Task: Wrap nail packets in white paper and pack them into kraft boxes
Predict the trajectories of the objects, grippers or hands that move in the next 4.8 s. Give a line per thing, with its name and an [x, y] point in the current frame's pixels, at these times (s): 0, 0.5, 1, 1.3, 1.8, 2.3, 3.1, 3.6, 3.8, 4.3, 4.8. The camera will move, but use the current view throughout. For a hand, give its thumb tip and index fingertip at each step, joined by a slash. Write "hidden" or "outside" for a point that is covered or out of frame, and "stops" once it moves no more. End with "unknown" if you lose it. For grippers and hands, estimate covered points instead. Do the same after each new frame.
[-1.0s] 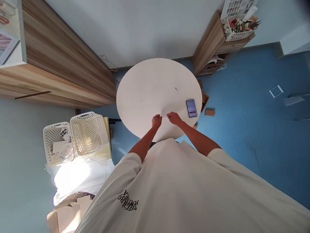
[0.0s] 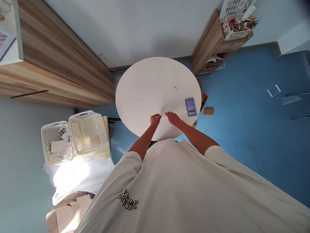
card of dark press-on nails: hidden hidden hidden hidden hidden [61, 131] [61, 131] [61, 131] [61, 131] [45, 131] [88, 117]
left hand: [161, 117]/[160, 115] [161, 123]/[159, 117] [162, 122]/[161, 117] [158, 121]/[158, 116] [129, 122]/[129, 117] [89, 132]/[92, 127] [62, 138]/[62, 134] [69, 135]/[67, 134] [66, 132]/[64, 132] [47, 136]/[44, 133] [90, 119]/[89, 116]
right hand: [169, 118]/[164, 116] [169, 115]/[165, 109] [170, 119]/[167, 115] [169, 116]/[165, 113] [141, 115]/[136, 114] [106, 125]/[101, 125] [79, 132]/[77, 132] [78, 132]/[77, 132] [79, 131]/[77, 132] [76, 132]/[73, 133] [97, 114]/[95, 107]

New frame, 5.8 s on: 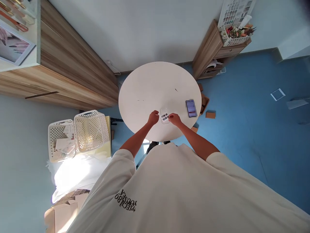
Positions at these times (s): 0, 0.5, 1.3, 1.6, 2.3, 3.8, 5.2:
left hand: [158, 116]/[159, 113] [161, 123]/[160, 119] [159, 115]/[158, 108] [158, 116]/[158, 109] [158, 124]/[161, 116] [130, 149]/[133, 141] [120, 152]/[126, 145]
right hand: [170, 119]/[168, 118] [170, 122]/[168, 122] [165, 114]/[166, 107] [163, 115]/[165, 107] [166, 123]/[165, 116] [144, 147]/[141, 141] [124, 159]/[126, 160]

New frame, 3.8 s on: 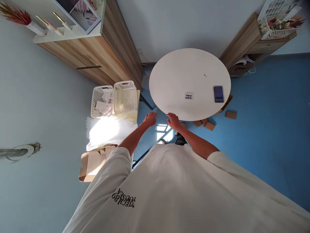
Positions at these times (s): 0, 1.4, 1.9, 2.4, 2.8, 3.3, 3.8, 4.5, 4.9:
clear plastic case: [189, 96] [189, 96] [189, 96] [189, 96] [189, 96] [189, 96] [186, 97] [192, 88] [189, 101]
card of dark press-on nails: [189, 96] [189, 96] [189, 96] [189, 96] [189, 96] [189, 96] [186, 96] [192, 88] [189, 101]
white wrapping paper sheet: hidden [135, 130] [157, 118] [178, 106] [182, 106] [180, 105] [178, 105] [179, 101] [181, 99]
left hand: [155, 120]/[158, 115] [149, 117]/[155, 112] [161, 115]/[165, 106] [176, 107]/[179, 101] [181, 111]/[181, 103] [179, 112]/[181, 102] [177, 111]/[181, 102] [179, 107]/[180, 99] [176, 102]/[181, 95]
right hand: [168, 120]/[165, 115] [151, 126]/[151, 127] [176, 113]/[175, 114] [195, 103]/[194, 105] [198, 104]/[196, 105] [194, 94]/[194, 92] [186, 99]/[188, 96] [196, 87]/[195, 87] [190, 98]/[188, 98]

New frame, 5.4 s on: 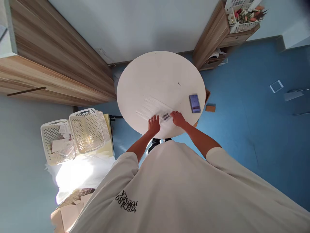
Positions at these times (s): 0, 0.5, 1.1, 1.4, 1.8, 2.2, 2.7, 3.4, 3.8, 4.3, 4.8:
white wrapping paper sheet: [160, 115] [163, 111] [159, 111] [159, 112] [161, 112] [160, 113] [161, 108] [161, 104] stops
left hand: [158, 124]/[158, 116] [157, 120]/[160, 110] [156, 127]/[159, 117] [155, 128]/[158, 118] [155, 127]/[158, 118] [160, 130]/[159, 120] [160, 122]/[161, 116] [158, 115]/[161, 111] [159, 115]/[160, 111] [159, 113]/[161, 112] [159, 119]/[164, 114]
right hand: [175, 119]/[170, 116] [172, 122]/[171, 118] [167, 118]/[163, 111] [166, 119]/[164, 112] [172, 129]/[170, 126] [170, 123]/[169, 125] [169, 116]/[169, 118] [167, 114]/[168, 113] [170, 112]/[172, 113] [170, 111]/[170, 112] [170, 111]/[169, 110]

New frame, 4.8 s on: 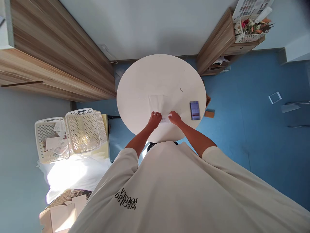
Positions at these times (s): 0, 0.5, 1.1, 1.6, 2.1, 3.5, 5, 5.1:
left hand: [158, 124]/[163, 119] [154, 123]/[156, 115] [153, 125]/[152, 121] [151, 123]/[154, 122] [155, 125]/[160, 119] [158, 118]/[160, 116] [162, 120]/[164, 111] [162, 120]/[164, 112]
right hand: [170, 117]/[169, 115] [166, 124]/[162, 121] [166, 124]/[161, 121] [166, 124]/[161, 120] [166, 124]/[162, 120] [164, 117]/[163, 115] [170, 117]/[171, 117] [170, 117]/[170, 117]

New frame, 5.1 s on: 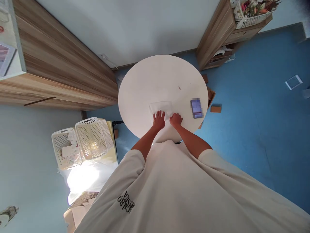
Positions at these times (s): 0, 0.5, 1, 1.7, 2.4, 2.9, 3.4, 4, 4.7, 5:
white wrapping paper sheet: [162, 111] [161, 111] [159, 111] [158, 112] [161, 110] [162, 110] [162, 111] [162, 111] [163, 115] [163, 118]
left hand: [163, 122]/[164, 113] [159, 126]/[164, 117] [158, 124]/[161, 112] [155, 120]/[151, 118] [160, 120]/[158, 117] [162, 119]/[162, 117] [160, 129]/[164, 118] [159, 127]/[164, 120] [161, 126]/[164, 121] [161, 130]/[164, 125]
right hand: [172, 118]/[172, 117] [172, 118]/[172, 115] [164, 120]/[163, 116] [163, 119]/[163, 116] [163, 119]/[163, 116] [167, 121]/[164, 114] [168, 123]/[162, 116] [167, 124]/[162, 118] [168, 127]/[164, 121] [169, 129]/[165, 125]

